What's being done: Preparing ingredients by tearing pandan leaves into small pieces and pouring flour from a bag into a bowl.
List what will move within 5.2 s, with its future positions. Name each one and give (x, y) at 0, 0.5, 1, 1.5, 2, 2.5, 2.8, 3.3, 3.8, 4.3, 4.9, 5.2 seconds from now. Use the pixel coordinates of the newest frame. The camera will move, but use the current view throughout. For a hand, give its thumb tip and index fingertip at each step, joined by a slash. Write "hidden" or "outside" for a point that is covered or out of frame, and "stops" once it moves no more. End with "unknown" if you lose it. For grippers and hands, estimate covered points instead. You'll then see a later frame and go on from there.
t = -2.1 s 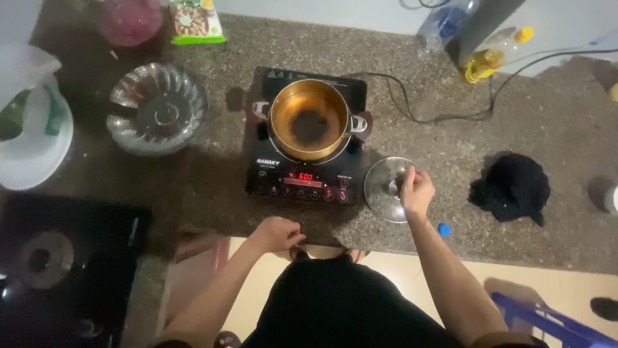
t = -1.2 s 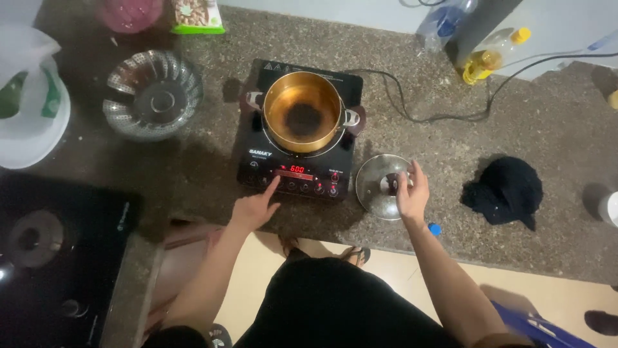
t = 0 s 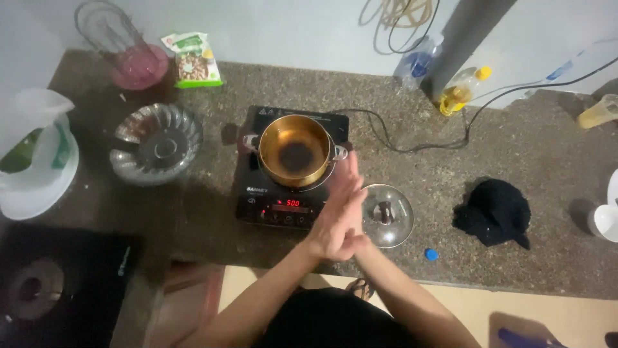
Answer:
left hand: (360, 233)/(364, 187) (403, 275)/(411, 210) (401, 247)/(411, 240) (493, 238)/(492, 226) (531, 247)/(530, 217) (502, 223)/(505, 200) (507, 226)/(509, 203) (557, 252)/(537, 229) (553, 289)/(537, 269) (547, 295)/(523, 283) (565, 251)/(541, 233) (546, 242)/(522, 226)
right hand: (353, 179)/(359, 149) (438, 161)/(425, 125) (457, 194)/(445, 179) (590, 224)/(576, 220) outside outside outside outside outside outside outside outside

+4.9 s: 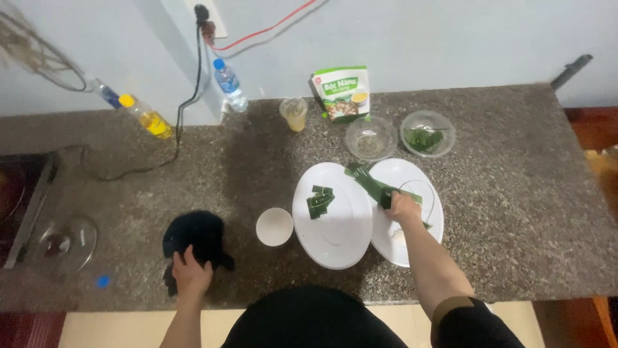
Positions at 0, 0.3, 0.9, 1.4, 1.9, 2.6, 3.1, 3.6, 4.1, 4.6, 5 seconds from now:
bunch of long green leaves: (380, 190) (378, 191) (380, 188) (378, 191) (378, 197) (373, 199) (376, 196) (401, 180) (332, 139) (319, 192) (362, 182)
left hand: (206, 262)/(188, 247) (203, 254)/(186, 240) (211, 254)/(192, 242) (212, 256)/(194, 243) (213, 255)/(195, 243) (212, 257)/(194, 245) (213, 256)/(196, 244) (206, 234)/(182, 229) (298, 177)/(294, 146) (271, 230)/(301, 189) (346, 180)/(346, 172)
right hand: (383, 210)/(394, 199) (386, 211)/(395, 184) (387, 199)/(389, 195) (373, 187)/(386, 182) (375, 189)/(382, 184) (367, 200)/(384, 181) (373, 194)/(382, 189) (406, 169)/(411, 164) (334, 138)/(329, 131) (356, 163)/(347, 162) (371, 164)/(364, 159)

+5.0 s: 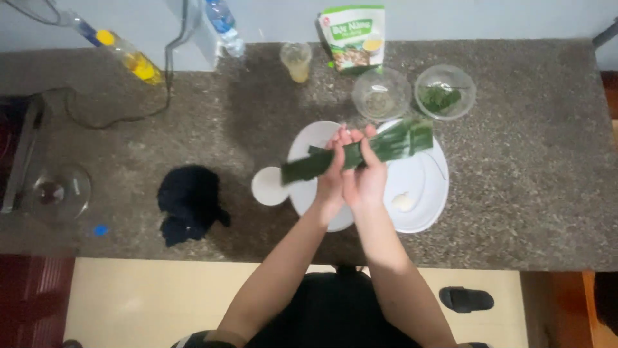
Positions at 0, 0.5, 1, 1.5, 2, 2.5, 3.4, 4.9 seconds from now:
bunch of long green leaves: (357, 153) (424, 136) (378, 60) (366, 48) (322, 123) (321, 129) (345, 137) (327, 165)
left hand: (341, 149)/(341, 138) (348, 130)/(368, 137) (375, 87)/(376, 91) (349, 89)/(358, 94) (318, 133)/(302, 124) (313, 138)/(305, 131) (322, 151)/(311, 139) (269, 90)/(296, 61)
right hand: (368, 133)/(362, 127) (436, 123)/(423, 124) (414, 107)/(393, 111) (397, 116)/(377, 113) (410, 115)/(401, 105) (401, 126)/(392, 117) (425, 128)/(417, 123) (428, 84)/(406, 50)

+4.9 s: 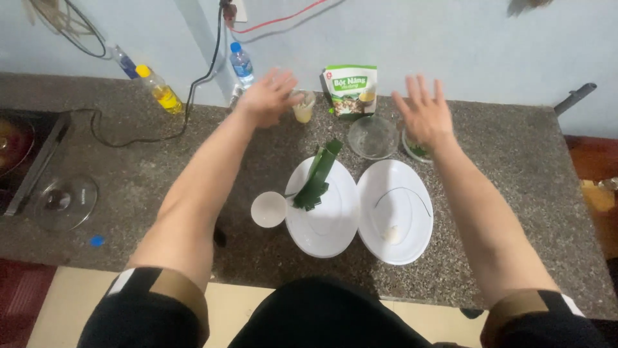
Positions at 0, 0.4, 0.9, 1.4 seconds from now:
left hand: (276, 120)/(301, 97) (207, 123)/(207, 87) (369, 98)/(369, 71) (391, 95)/(387, 66)
right hand: (411, 123)/(393, 95) (483, 141)/(476, 106) (359, 66)/(365, 53) (372, 57)/(383, 42)

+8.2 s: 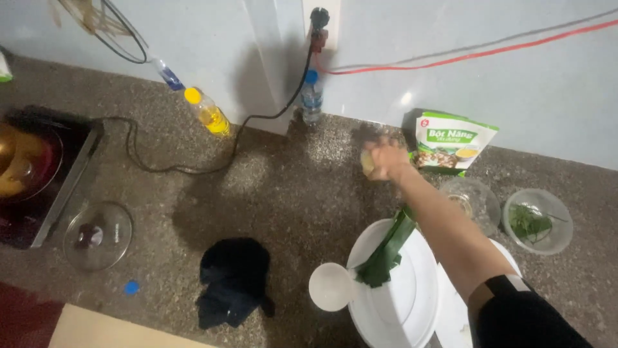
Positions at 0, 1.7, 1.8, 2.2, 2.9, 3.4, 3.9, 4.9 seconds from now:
clear plastic cup with yellow contents: (371, 161) (348, 230) stops
green and white flour bag: (451, 142) (451, 142) (451, 142) (451, 142) (513, 146) outside outside (535, 344)
right hand: (369, 179)/(367, 149) (466, 239)/(476, 220) (486, 235)/(497, 219) (535, 247)/(537, 235) (539, 207)/(535, 207) (613, 316)/(577, 293) outside outside

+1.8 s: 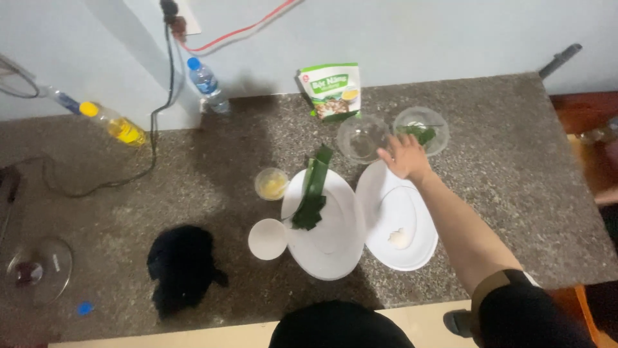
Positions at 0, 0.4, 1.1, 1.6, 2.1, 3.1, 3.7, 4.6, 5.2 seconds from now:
green and white flour bag: (331, 92) (331, 92) (370, 74) (456, 156) (466, 213) (434, 221) (438, 216) (401, 197) (407, 201)
right hand: (378, 150)/(389, 138) (411, 145)/(417, 139) (397, 110)/(406, 117) (466, 171)/(444, 166) (465, 220)/(484, 207) (447, 227)/(466, 211) (453, 221)/(466, 212) (416, 207)/(425, 198) (426, 199)/(433, 199)

